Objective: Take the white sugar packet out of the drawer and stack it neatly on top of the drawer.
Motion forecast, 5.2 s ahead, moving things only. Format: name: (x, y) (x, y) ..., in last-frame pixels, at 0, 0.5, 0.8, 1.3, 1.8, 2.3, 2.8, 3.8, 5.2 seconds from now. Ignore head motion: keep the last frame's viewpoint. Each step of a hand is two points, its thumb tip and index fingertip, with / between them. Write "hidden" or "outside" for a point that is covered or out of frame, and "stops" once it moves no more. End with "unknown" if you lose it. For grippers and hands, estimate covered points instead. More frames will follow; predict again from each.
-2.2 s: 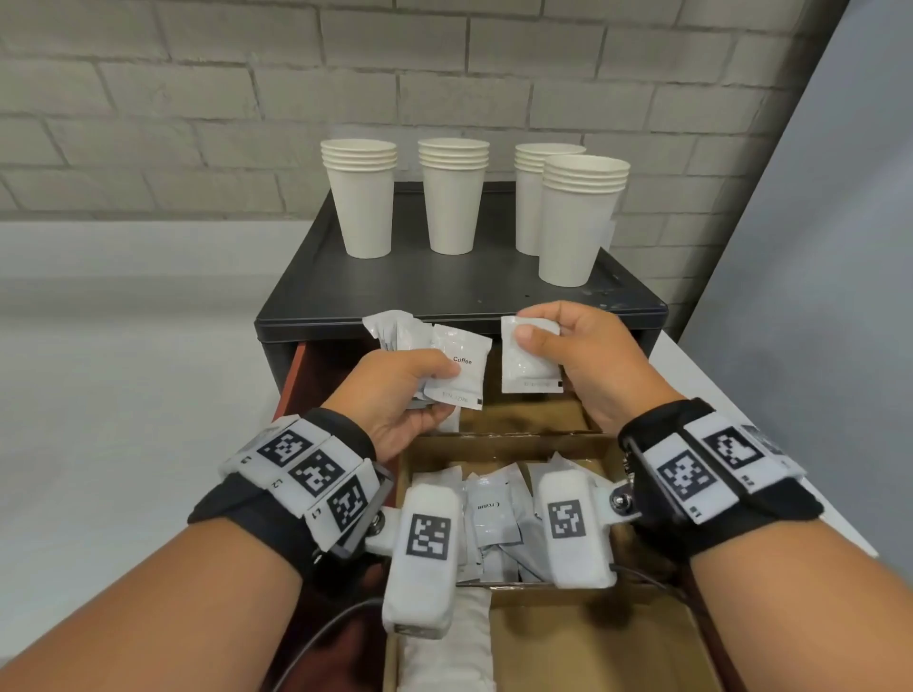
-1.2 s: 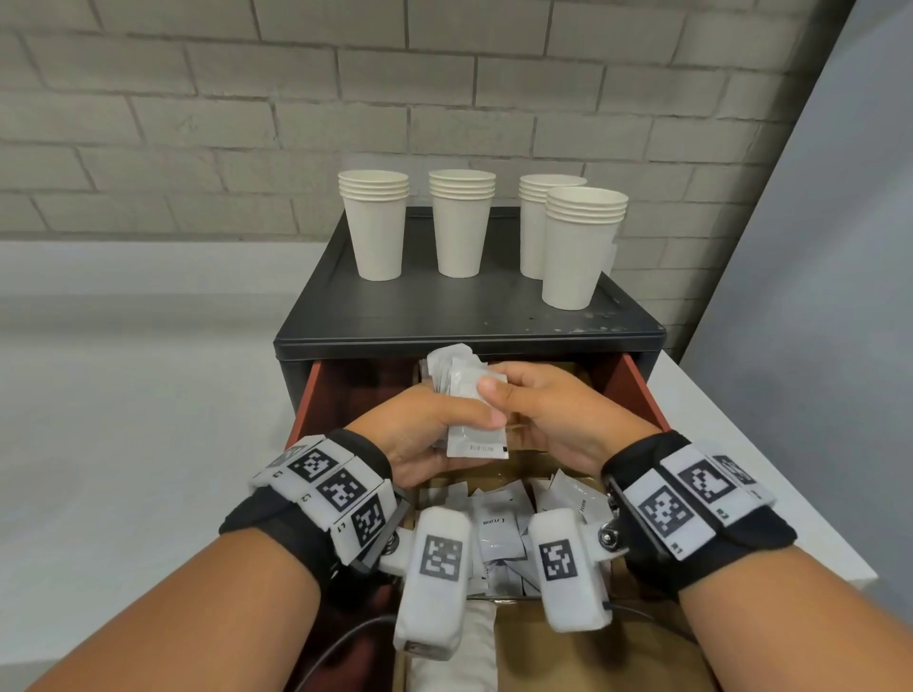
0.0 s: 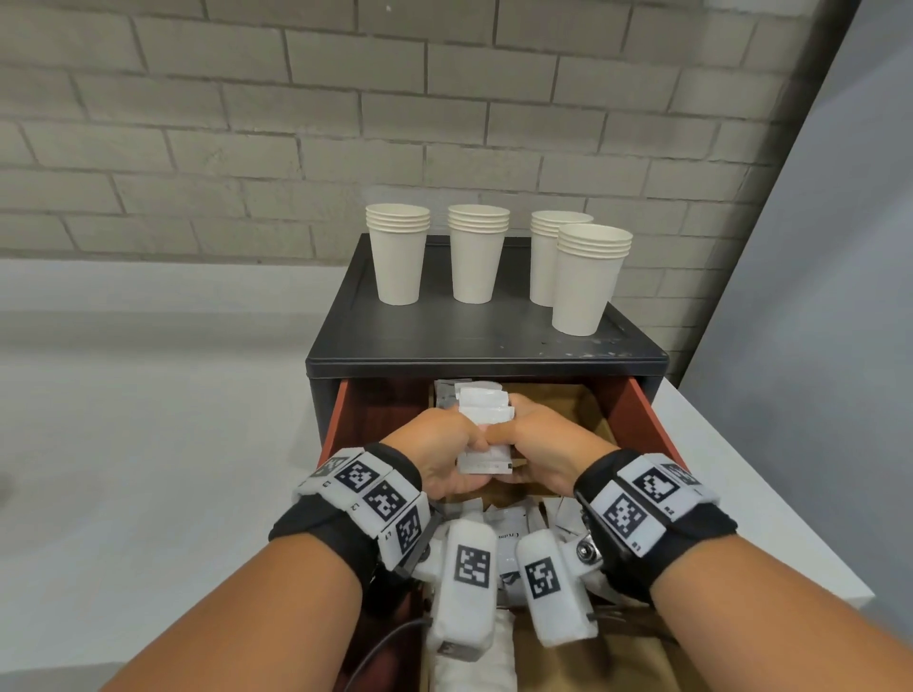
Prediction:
bunch of white coffee packets: (484, 428) (467, 435) (457, 448) (455, 435) (453, 428) (456, 429) (456, 431) (449, 428) (466, 436)
left hand: (483, 452)/(493, 419) (434, 407)/(448, 426) (438, 399)/(455, 425) (442, 397)/(463, 424) (442, 396)/(447, 429) (440, 388)/(426, 416) (445, 389)/(433, 417) (439, 382)/(436, 409) (489, 419)/(467, 423)
right hand: (473, 439)/(470, 407) (451, 437)/(472, 432) (447, 450)/(464, 433) (439, 433)/(465, 426) (457, 463)/(464, 454) (460, 462)/(465, 458) (465, 460)/(469, 457) (452, 443)/(452, 430) (448, 559)/(442, 507)

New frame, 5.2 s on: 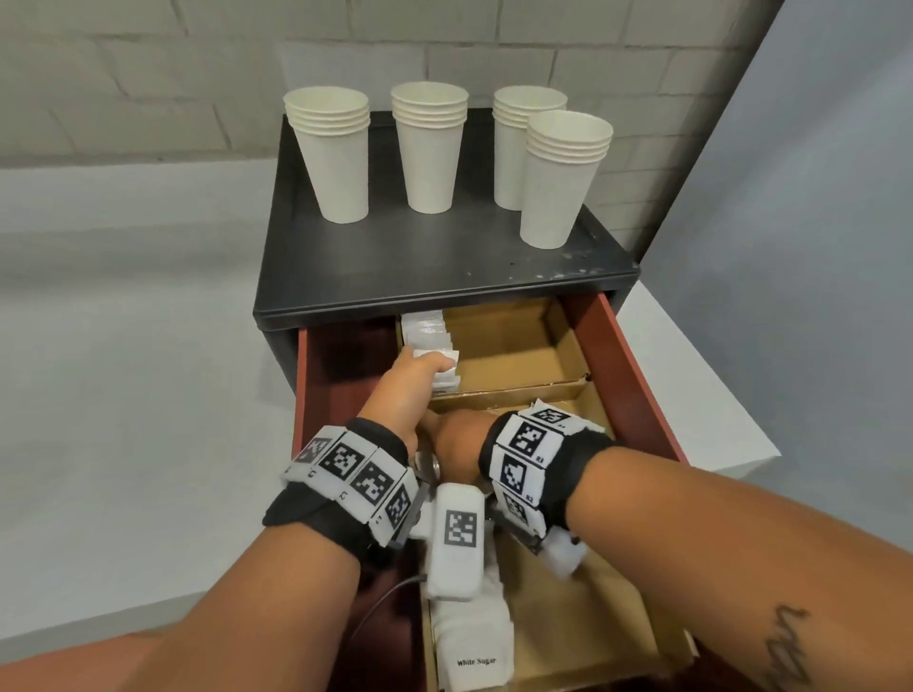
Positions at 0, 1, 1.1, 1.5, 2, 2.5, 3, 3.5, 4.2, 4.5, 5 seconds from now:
bunch of white coffee packets: hidden (517, 404) (515, 384) (485, 374) (434, 349) (441, 358) (460, 376) (462, 362) (451, 359) (460, 360) (479, 352)
left hand: (461, 354)/(438, 348) (536, 349)/(574, 379) (529, 341)/(561, 357) (483, 354)/(512, 359) (442, 343)/(441, 341) (450, 354)/(442, 347) (473, 376)/(476, 358) (462, 375)/(458, 347) (459, 367)/(452, 350) (463, 372)/(455, 343) (446, 352)/(446, 343)
right hand: (432, 479)/(421, 430) (496, 404)/(488, 359) (492, 393)/(477, 343) (479, 387)/(471, 337) (506, 348)/(489, 321) (521, 333)/(512, 319) (475, 344)/(477, 367) (474, 369)/(479, 337) (512, 339)/(507, 325) (487, 358)/(481, 332) (512, 347)/(503, 319)

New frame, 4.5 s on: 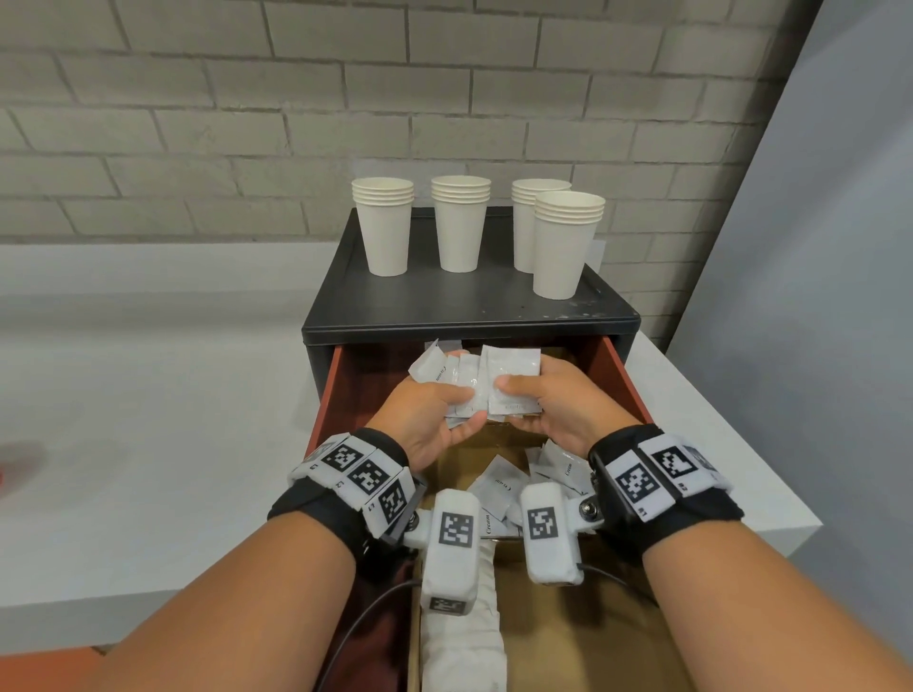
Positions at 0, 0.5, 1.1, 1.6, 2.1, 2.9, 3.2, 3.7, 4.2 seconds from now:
bunch of white coffee packets: (471, 382) (488, 378) (468, 399) (475, 388) (499, 386) (514, 372) (502, 385) (499, 405) (520, 387)
left hand: (472, 391)/(467, 367) (458, 373)/(460, 369) (470, 407)/(477, 398) (462, 391)/(481, 396) (486, 432)/(504, 403) (481, 411)/(477, 371) (463, 385)/(481, 381) (460, 395)/(488, 369) (459, 377)/(454, 360)
right hand: (494, 381)/(492, 362) (518, 372)/(512, 352) (489, 388)/(492, 381) (484, 380)/(483, 368) (504, 371)/(491, 353) (525, 361)/(528, 333) (510, 378)/(507, 359) (484, 404)/(489, 385) (516, 382)/(517, 363)

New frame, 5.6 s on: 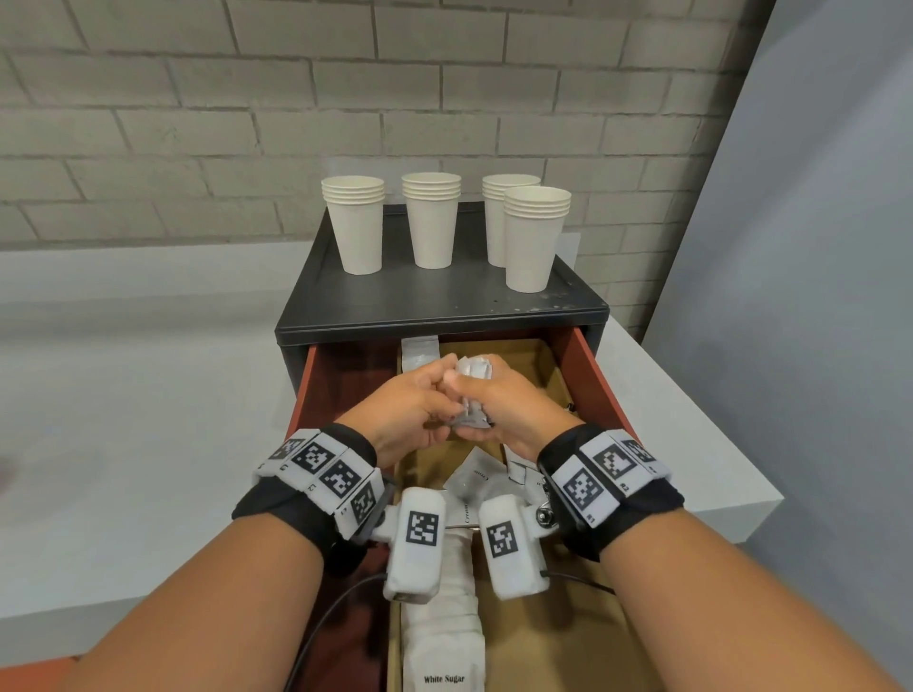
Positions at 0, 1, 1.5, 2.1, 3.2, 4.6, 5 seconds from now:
bunch of white coffee packets: (472, 392) (446, 442) (427, 449) (419, 441) stops
left hand: (458, 412)/(474, 366) (424, 402)/(422, 411) (428, 380)/(427, 400) (411, 377)/(436, 403) (412, 376)/(415, 398) (419, 380)/(418, 400) (411, 381)/(405, 400)
right hand: (441, 374)/(452, 366) (438, 442)/(430, 437) (416, 463)/(412, 451) (415, 459)/(422, 430) (416, 467)/(425, 466) (486, 407)/(465, 408) (472, 484)/(447, 490)

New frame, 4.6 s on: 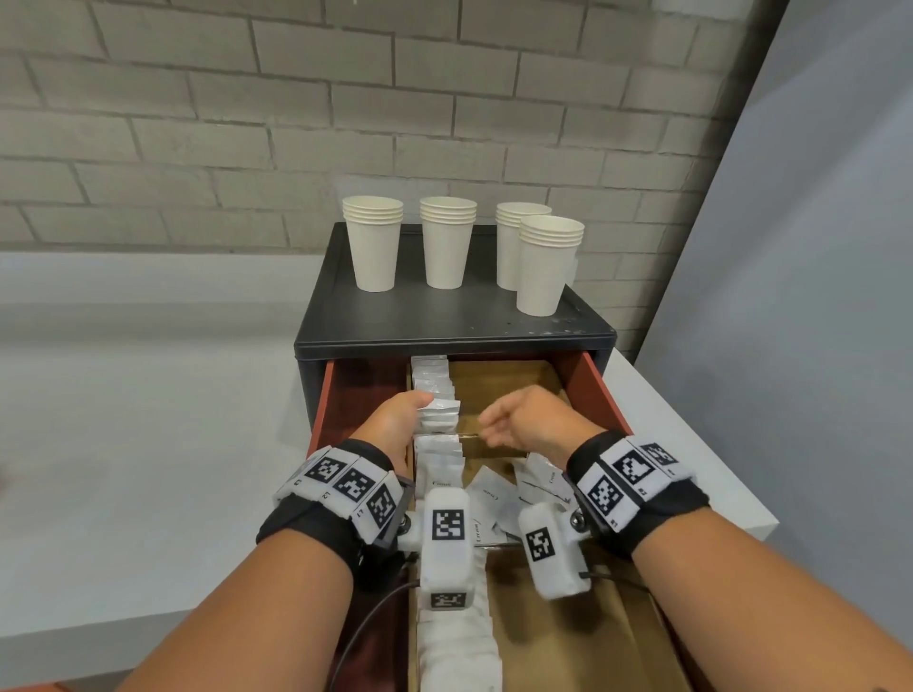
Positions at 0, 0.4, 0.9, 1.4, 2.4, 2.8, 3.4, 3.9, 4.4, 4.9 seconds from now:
left hand: (435, 398)/(431, 418) (428, 399)/(418, 418) (429, 406)/(416, 421) (430, 405)/(422, 419) (430, 403)/(421, 419) (434, 413)/(429, 425) (442, 449)/(401, 414) (442, 474)/(428, 425) (431, 467)/(442, 471) (414, 468)/(418, 465)
right hand: (499, 427)/(478, 427) (485, 503)/(459, 509) (441, 539)/(443, 517) (446, 520)/(440, 510) (456, 474)/(452, 486) (441, 483)/(444, 488) (468, 532)/(458, 485) (446, 527)/(435, 515) (467, 481)/(452, 470) (444, 545)/(455, 490)

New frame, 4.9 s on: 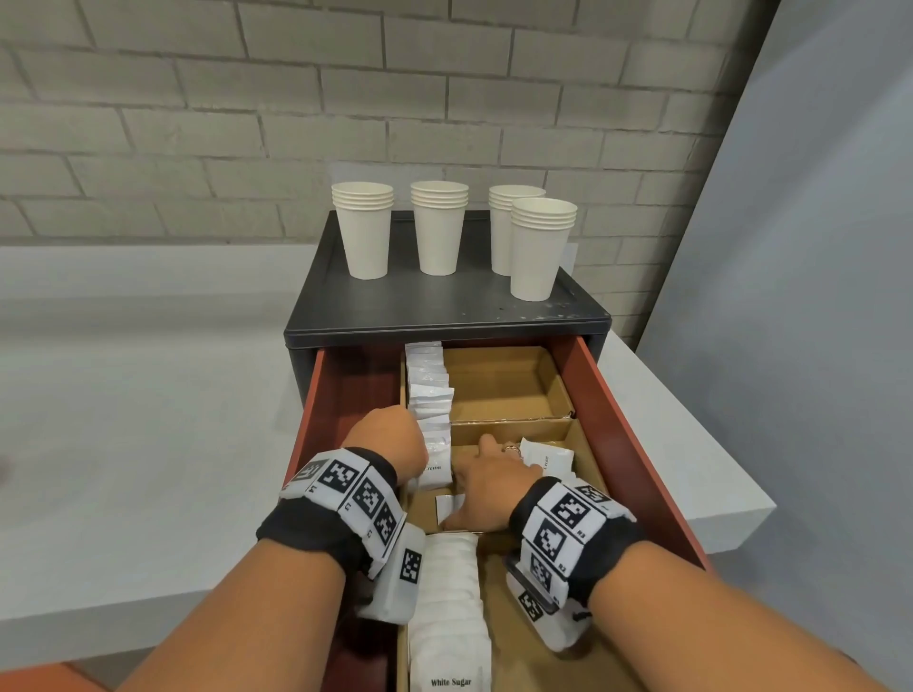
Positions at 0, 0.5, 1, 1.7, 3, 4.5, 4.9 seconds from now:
small bunch of white packets: (546, 458) (485, 488) (520, 504) (528, 434) (459, 382) (435, 382) (462, 378)
left hand: (408, 454)/(412, 452) (416, 464)/(413, 450) (413, 457)/(416, 449) (459, 419)/(464, 423) (452, 369)/(452, 356) (434, 383)/(425, 361) (434, 371)/(434, 366)
right hand: (437, 529)/(449, 476) (487, 519)/(489, 466) (515, 459)/(514, 459) (538, 418)/(526, 412) (453, 408)/(467, 345) (485, 385)/(471, 389) (483, 376)/(486, 362)

